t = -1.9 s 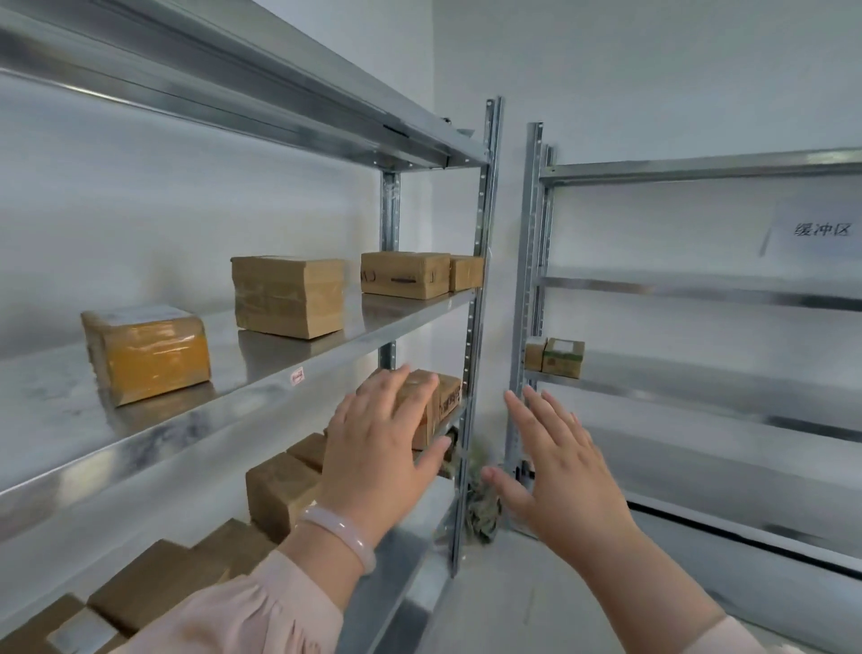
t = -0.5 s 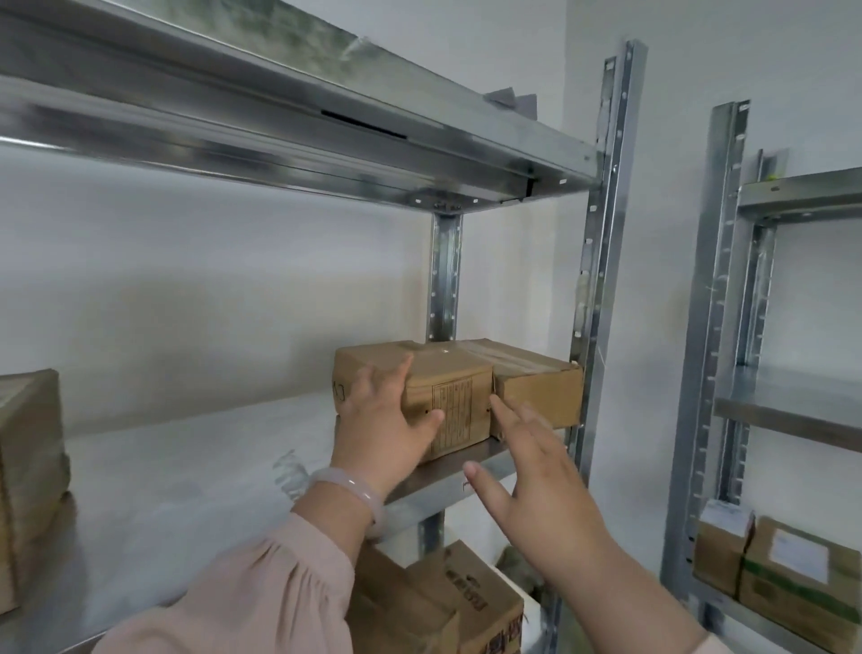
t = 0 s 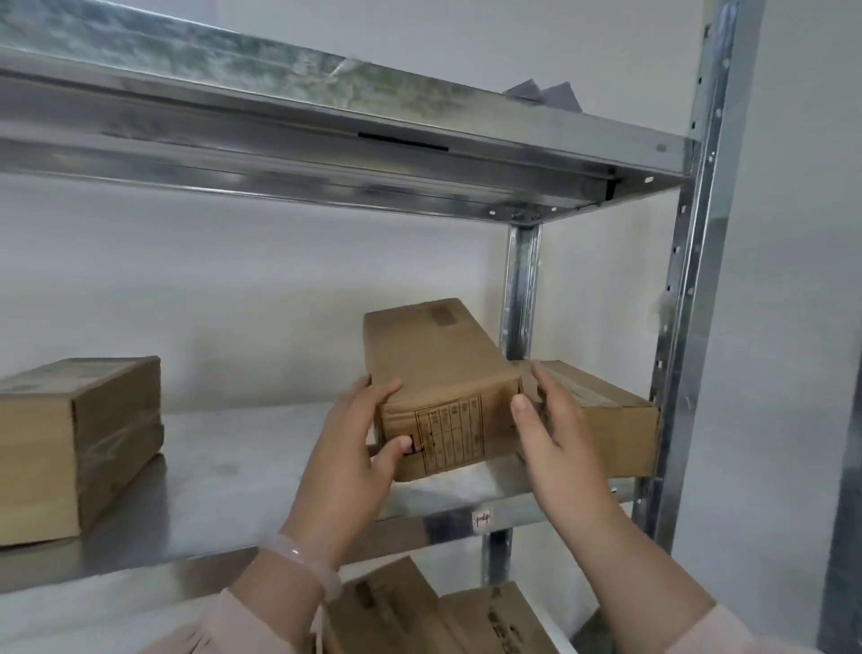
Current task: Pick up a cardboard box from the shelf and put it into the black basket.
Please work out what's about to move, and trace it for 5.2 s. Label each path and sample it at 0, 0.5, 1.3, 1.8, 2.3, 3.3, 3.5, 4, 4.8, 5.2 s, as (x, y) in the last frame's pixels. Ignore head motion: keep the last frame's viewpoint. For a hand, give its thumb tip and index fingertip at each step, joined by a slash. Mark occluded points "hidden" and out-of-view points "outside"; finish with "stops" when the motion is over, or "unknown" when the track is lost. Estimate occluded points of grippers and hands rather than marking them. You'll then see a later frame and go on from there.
cardboard box with printed table and T mark: (439, 387) (405, 400) (317, 421) (332, 436) stops
cardboard box with blue note and 7786 label: (603, 421) (603, 421) (603, 421) (603, 421) (529, 417) (541, 351) (564, 346) (524, 344) (385, 362) outside
left hand: (404, 436)/(405, 381) (368, 391)/(367, 371) (283, 452)/(243, 390) (403, 406)/(394, 341) (544, 428)/(524, 376) (531, 424)/(510, 366) (553, 413)/(528, 370) (484, 401)/(493, 391) (312, 423)/(258, 349) outside
right hand: (516, 391)/(531, 351) (447, 391)/(454, 360) (367, 426)/(371, 384) (565, 381)/(569, 346) (560, 400)/(557, 397) (610, 401)/(626, 369) (593, 413)/(630, 365) (599, 405)/(612, 358) (440, 451)/(464, 367) outside/(81, 491)

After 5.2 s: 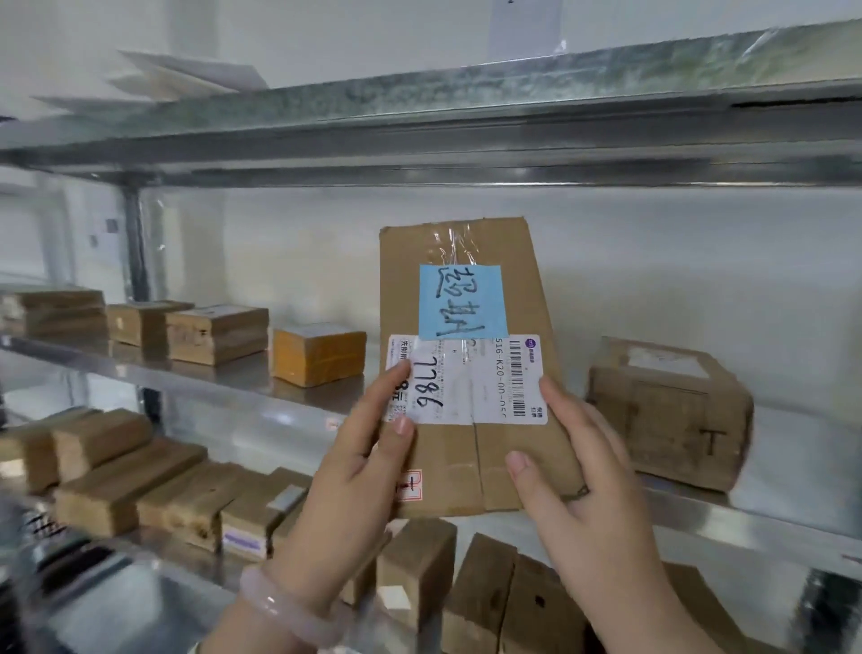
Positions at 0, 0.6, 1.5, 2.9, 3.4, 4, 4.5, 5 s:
cardboard box with blue note and 7786 label: (474, 367) outside outside outside (41, 506) (41, 516) stops
left hand: (412, 418)/(415, 362) outside outside outside (7, 509)/(32, 494) outside/(18, 487) outside outside
right hand: (524, 469)/(546, 380) outside outside outside outside/(30, 478) outside/(18, 473) outside outside

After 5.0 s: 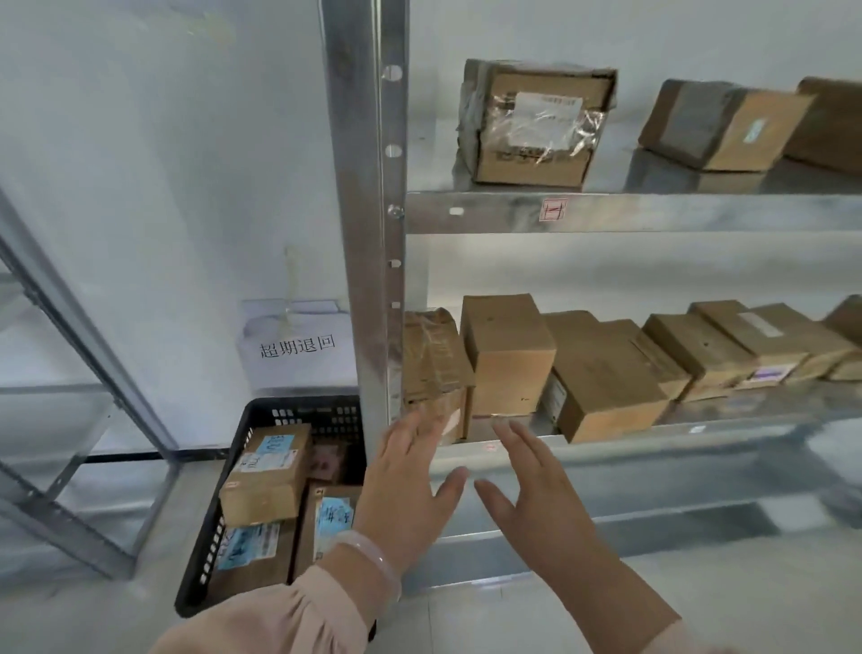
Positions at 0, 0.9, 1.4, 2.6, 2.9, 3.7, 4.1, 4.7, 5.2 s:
taped cardboard box with pink note: (435, 367) (439, 370) (455, 397) (509, 452) (504, 485) (274, 523) (234, 529) (228, 519) (239, 526)
left hand: (463, 460)/(445, 402) (453, 443)/(424, 390) (474, 405)/(433, 395) (488, 507)/(471, 476) (544, 527)/(466, 493) (262, 560)/(238, 542) (229, 564)/(203, 539) (222, 535)/(197, 526) (242, 529)/(202, 498)
right hand: (473, 480)/(492, 420) (475, 382)/(462, 374) (506, 429)/(493, 403) (569, 450)/(549, 405) (550, 505)/(534, 433) (286, 546)/(302, 483) (238, 552)/(267, 507) (230, 528)/(259, 491) (256, 535)/(271, 485)

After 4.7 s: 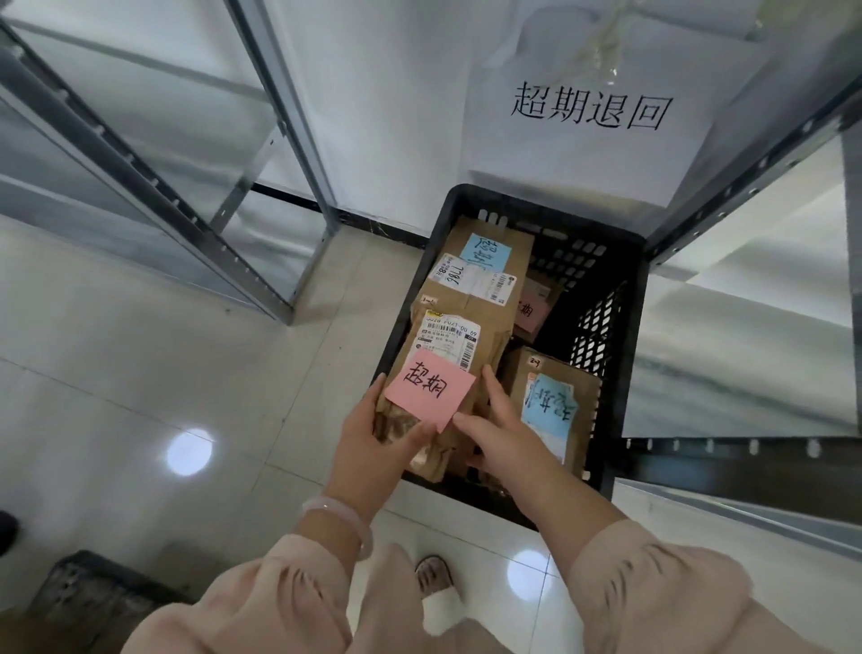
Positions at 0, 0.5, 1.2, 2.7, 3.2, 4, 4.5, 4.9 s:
taped cardboard box with pink note: (436, 384) (446, 401) stops
left hand: (439, 426)/(394, 377) (502, 473)/(436, 383) unknown
right hand: (447, 412)/(485, 360) (552, 530)/(576, 422) unknown

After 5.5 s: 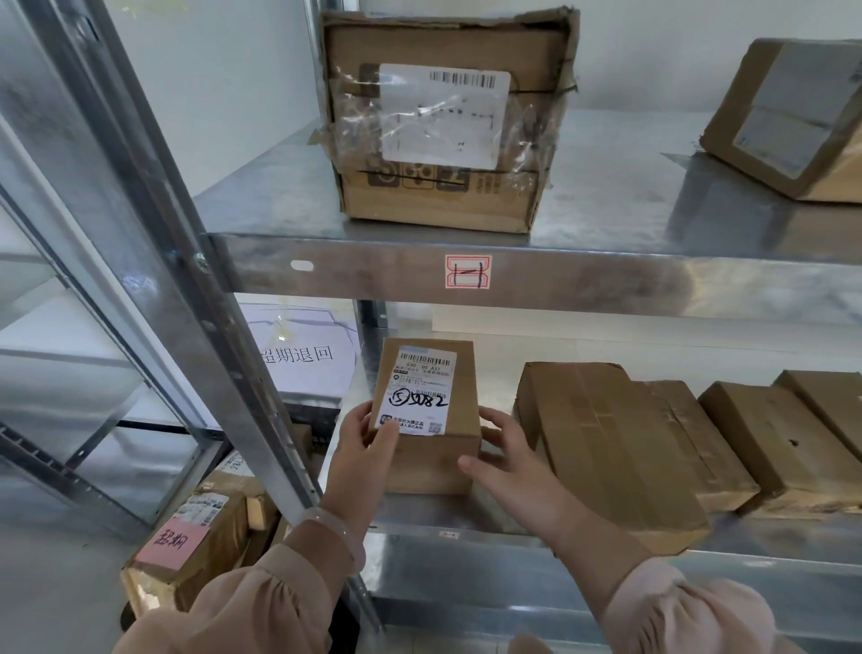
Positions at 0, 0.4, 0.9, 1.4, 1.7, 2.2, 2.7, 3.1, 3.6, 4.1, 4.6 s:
flat cardboard box with yellow note: (606, 452) (606, 452) (620, 445) (665, 452) (653, 460) (633, 448) (629, 444) (667, 455) (654, 587) outside outside
left hand: (393, 421)/(380, 398) (512, 400)/(498, 333) (586, 465)/(540, 412) (580, 428)/(593, 383) (594, 458)/(580, 387) (567, 453)/(581, 446) (593, 470)/(548, 422) (632, 502)/(580, 433) outside/(587, 558) outside outside
right hand: (459, 456)/(472, 408) (589, 425)/(611, 392) (644, 455)/(658, 424) (646, 447)/(630, 422) (636, 452)/(609, 450) (653, 456)/(631, 445) (670, 430)/(642, 416) (749, 444)/(663, 455) (703, 616)/(677, 580) outside outside

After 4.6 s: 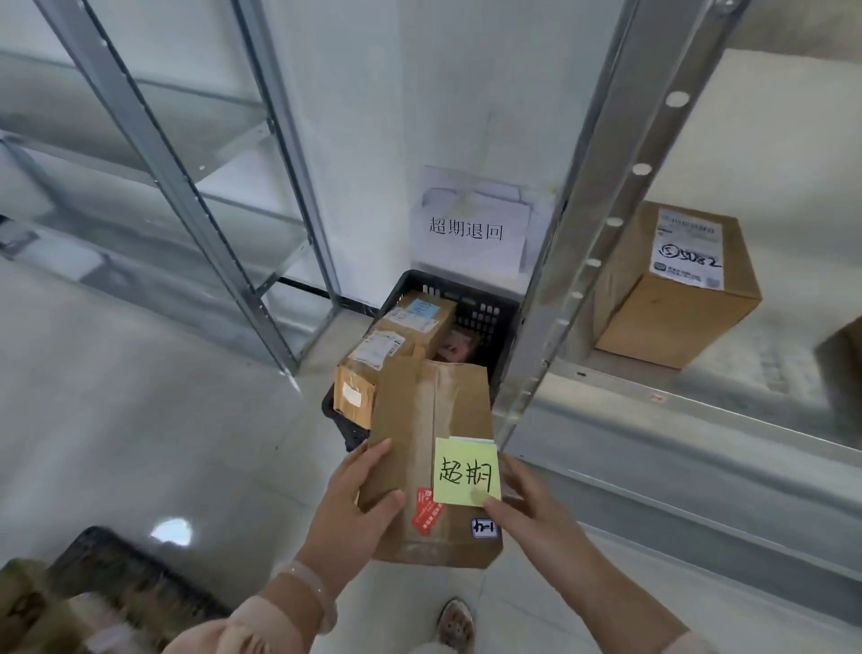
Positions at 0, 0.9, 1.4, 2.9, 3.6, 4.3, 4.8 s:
flat cardboard box with yellow note: (434, 461) (448, 397) (443, 408) stops
small narrow cardboard box with white label: outside outside outside outside (841, 343) stops
left hand: (398, 493)/(392, 443) (429, 413)/(426, 389) (535, 431)/(549, 383) outside outside/(853, 316) outside outside
right hand: (479, 494)/(500, 450) (475, 439)/(491, 405) (550, 456)/(594, 407) outside outside outside outside

